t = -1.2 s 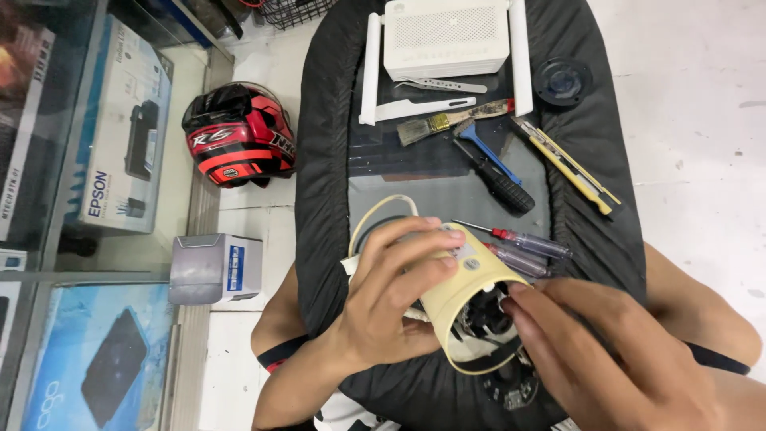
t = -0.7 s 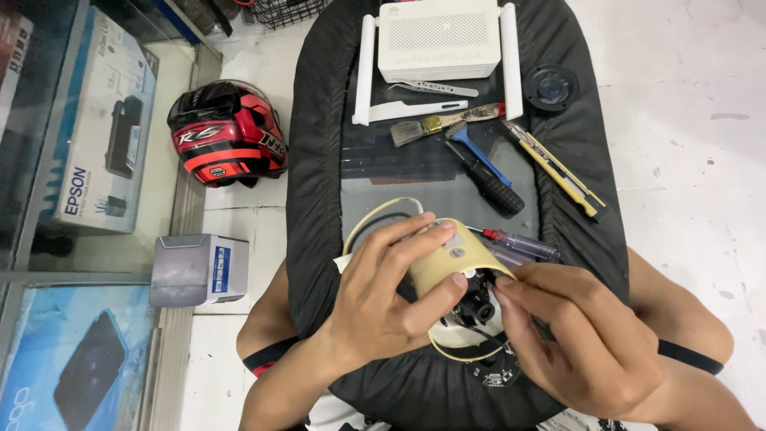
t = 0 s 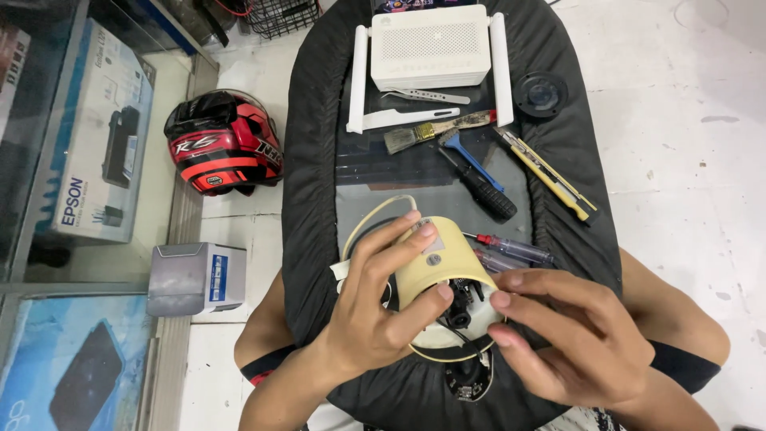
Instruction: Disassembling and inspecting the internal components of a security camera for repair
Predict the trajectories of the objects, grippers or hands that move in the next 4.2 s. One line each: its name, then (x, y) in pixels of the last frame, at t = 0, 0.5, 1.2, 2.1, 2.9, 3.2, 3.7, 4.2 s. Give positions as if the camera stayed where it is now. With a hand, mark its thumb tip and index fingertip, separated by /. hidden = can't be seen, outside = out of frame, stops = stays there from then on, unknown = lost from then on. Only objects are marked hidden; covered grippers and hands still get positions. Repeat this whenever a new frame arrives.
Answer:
left hand: (439, 284)/(445, 283) (441, 285)/(449, 282) (442, 314)/(427, 257) (446, 279)/(429, 242) (424, 268)/(415, 264) (435, 281)/(415, 251) (407, 263)/(422, 235) (437, 273)/(435, 271)
right hand: (499, 325)/(508, 300) (487, 326)/(495, 295) (501, 344)/(497, 319) (508, 327)/(492, 292) (437, 319)/(463, 271) (434, 315)/(447, 276) (432, 315)/(451, 271) (487, 304)/(492, 283)

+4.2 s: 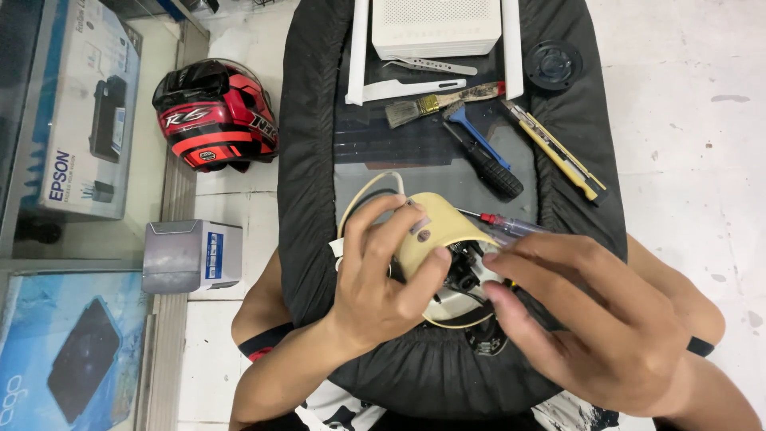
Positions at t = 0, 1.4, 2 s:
left hand: (441, 252)/(440, 250) (457, 267)/(461, 259) (439, 246)/(464, 261)
right hand: (494, 286)/(501, 264) (493, 265)/(494, 236) (485, 270)/(490, 235)

